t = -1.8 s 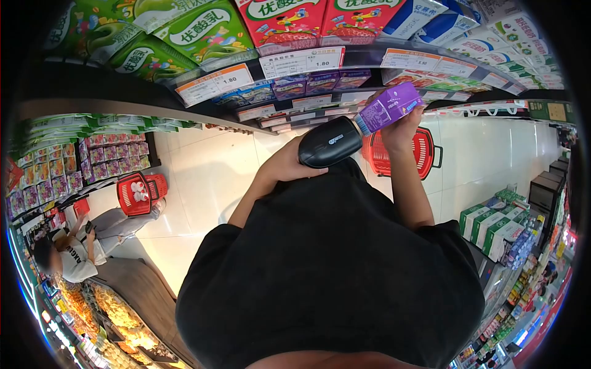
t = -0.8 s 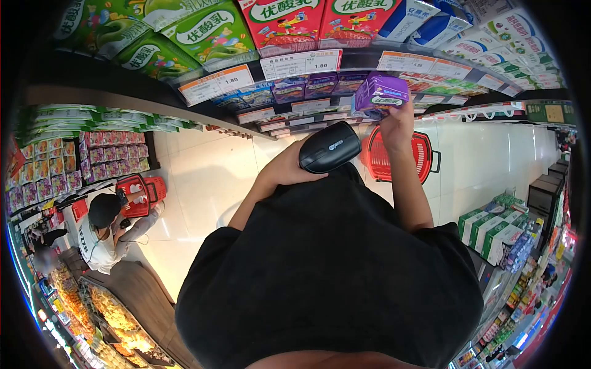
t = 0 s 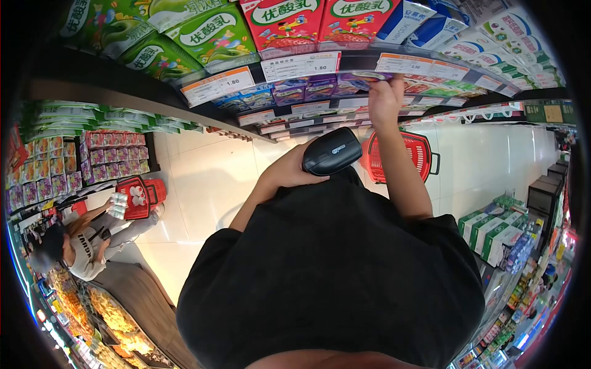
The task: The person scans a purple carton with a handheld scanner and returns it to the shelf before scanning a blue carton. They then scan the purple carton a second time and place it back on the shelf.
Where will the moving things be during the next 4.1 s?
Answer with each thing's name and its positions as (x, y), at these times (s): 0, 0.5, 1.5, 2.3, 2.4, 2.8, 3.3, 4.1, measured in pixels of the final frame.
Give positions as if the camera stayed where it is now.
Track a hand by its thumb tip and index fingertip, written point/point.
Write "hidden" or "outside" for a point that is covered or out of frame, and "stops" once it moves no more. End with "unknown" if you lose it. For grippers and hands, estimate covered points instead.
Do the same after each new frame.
black handheld barcode scanner: (332, 151) (334, 152) (332, 153) (332, 153) (332, 154) (332, 154) (334, 159) (365, 141)
purple drink carton: (368, 81) (351, 83) stops
right hand: (374, 81)/(385, 53) (343, 64)/(341, 53) (338, 93)/(353, 65) (342, 91)/(360, 64) (342, 91)/(361, 63) (342, 92)/(360, 65) (340, 91)/(359, 68) (338, 90)/(361, 66)

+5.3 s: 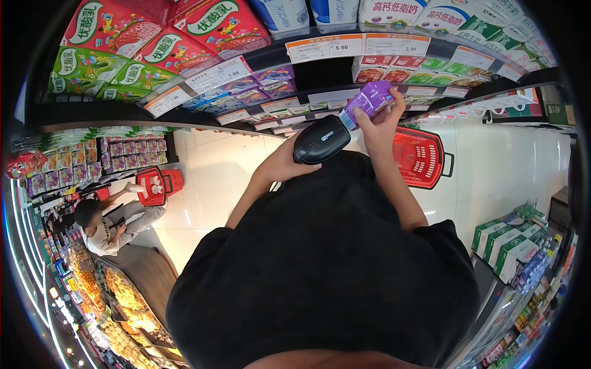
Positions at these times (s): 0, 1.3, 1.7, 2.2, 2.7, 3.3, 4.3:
purple drink carton: (367, 104) (363, 101) (364, 101) (363, 101) (358, 100) (350, 101) (346, 104)
left hand: (318, 168)/(316, 133) (317, 166)/(313, 134) (318, 166)/(314, 131) (316, 173)/(309, 139) (324, 171)/(325, 147) (325, 171)/(316, 133) (319, 162)/(317, 146)
right hand: (356, 111)/(388, 89) (353, 106)/(384, 86) (352, 107)/(385, 86) (351, 110)/(384, 86) (339, 117)/(374, 88) (329, 122)/(365, 88) (327, 124)/(359, 89)

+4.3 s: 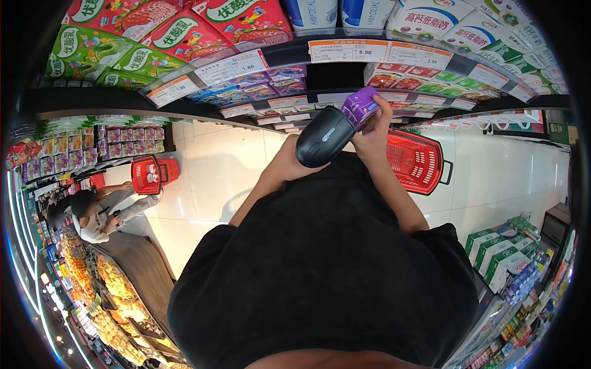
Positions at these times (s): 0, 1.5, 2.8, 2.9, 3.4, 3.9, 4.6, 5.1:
black handheld barcode scanner: (325, 137) (304, 141) (302, 138) (298, 132) (332, 140) (348, 139) (352, 144) (349, 145)
purple drink carton: (359, 108) (323, 73) (347, 93) (362, 105) (391, 121) (402, 115) stops
left hand: (327, 165)/(326, 149) (310, 170)/(303, 150) (307, 167)/(303, 136) (305, 165)/(309, 137) (331, 171)/(333, 147) (345, 169)/(343, 135) (347, 174)/(348, 135) (343, 174)/(344, 138)
right hand: (338, 127)/(373, 95) (322, 75)/(326, 57) (368, 74)/(355, 68) (380, 95)/(361, 90) (390, 121)/(401, 110) (395, 114)/(417, 107) (392, 121)/(418, 109) (387, 122)/(415, 107)

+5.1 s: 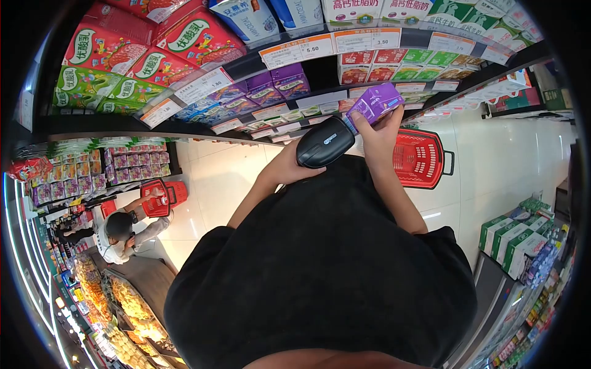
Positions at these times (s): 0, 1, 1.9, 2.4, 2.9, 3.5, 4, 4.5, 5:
black handheld barcode scanner: (325, 142) (291, 152) (290, 146) (300, 144) (299, 145) (297, 147) (295, 146) (297, 144) (298, 137)
purple drink carton: (373, 107) (307, 78) (282, 83) (289, 83) (289, 83) (290, 83) (304, 78) (306, 76) (350, 94)
left hand: (322, 171)/(320, 136) (298, 177)/(291, 154) (296, 171)/(291, 151) (302, 170)/(300, 148) unknown
right hand: (355, 112)/(383, 93) (281, 100)/(312, 59) (262, 83)/(270, 62) (341, 68)/(383, 60) (336, 61)/(372, 58) (303, 86)/(302, 65) (314, 80)/(314, 60) (289, 87)/(318, 56) (358, 90)/(356, 81)

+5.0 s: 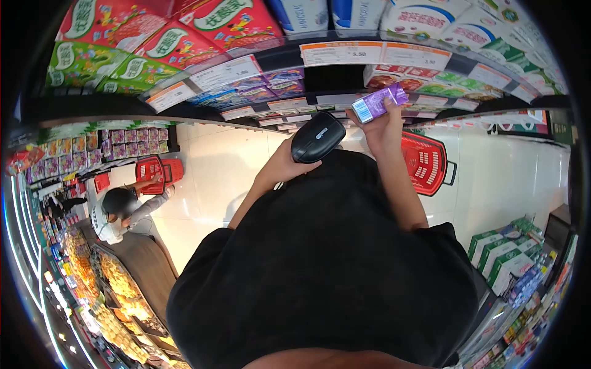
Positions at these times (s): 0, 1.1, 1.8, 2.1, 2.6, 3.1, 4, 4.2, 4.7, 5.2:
black handheld barcode scanner: (318, 137) (328, 142) (324, 143) (327, 144) (310, 135) (310, 131) (299, 124) (338, 139) (309, 142) (277, 150)
purple drink carton: (380, 102) (373, 107) (371, 108) (371, 109) (361, 112) (354, 109) (318, 81) (319, 81) (314, 83) (312, 82)
left hand: (319, 167)/(314, 141) (325, 169)/(326, 144) (322, 172)/(322, 146) (323, 173)/(324, 147) (313, 167)/(321, 139) (312, 161)/(323, 134) (304, 151)/(316, 136) (331, 168)/(339, 158) (294, 173)/(308, 165) (262, 179)/(282, 169)
right hand: (389, 100)/(386, 89) (360, 111)/(381, 91) (359, 109)/(381, 91) (359, 110)/(381, 92) (366, 113)/(365, 92) (346, 119)/(351, 101) (325, 83)/(324, 66) (320, 82)/(323, 65) (319, 85)/(325, 72) (335, 65)/outside

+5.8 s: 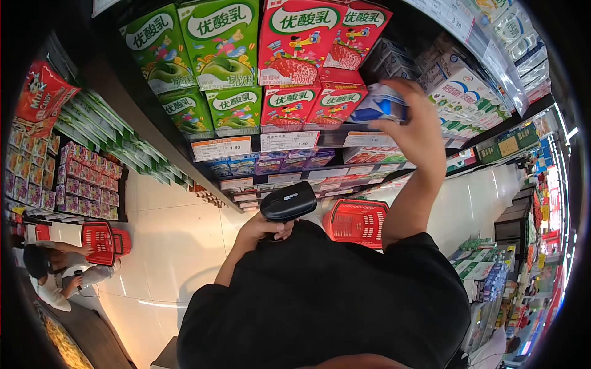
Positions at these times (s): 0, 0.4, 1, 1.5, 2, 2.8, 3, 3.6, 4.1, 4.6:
black handheld barcode scanner: (288, 201) (288, 192) (308, 203) (314, 206) (309, 208) (308, 207) (308, 208) (307, 212) (305, 209) (306, 207)
blue and white yogurt carton: (380, 105) (383, 184) (362, 185) (365, 174) (363, 174) (363, 176) (366, 176) (414, 141) (394, 88) (364, 99)
left hand: (283, 229)/(297, 217) (281, 216)/(298, 210) (303, 226)/(313, 210) (308, 232)/(312, 203) (303, 233)/(305, 198) (303, 233)/(305, 200) (301, 233)/(304, 205) (300, 237)/(306, 210) stops
right hand: (379, 123)/(388, 82) (409, 176)/(380, 159) (359, 176)/(365, 168) (357, 167)/(370, 154) (354, 166)/(369, 151) (360, 167)/(370, 153) (363, 168)/(373, 155) (418, 141)/(454, 140) (375, 81)/(413, 65) (347, 95)/(369, 72)

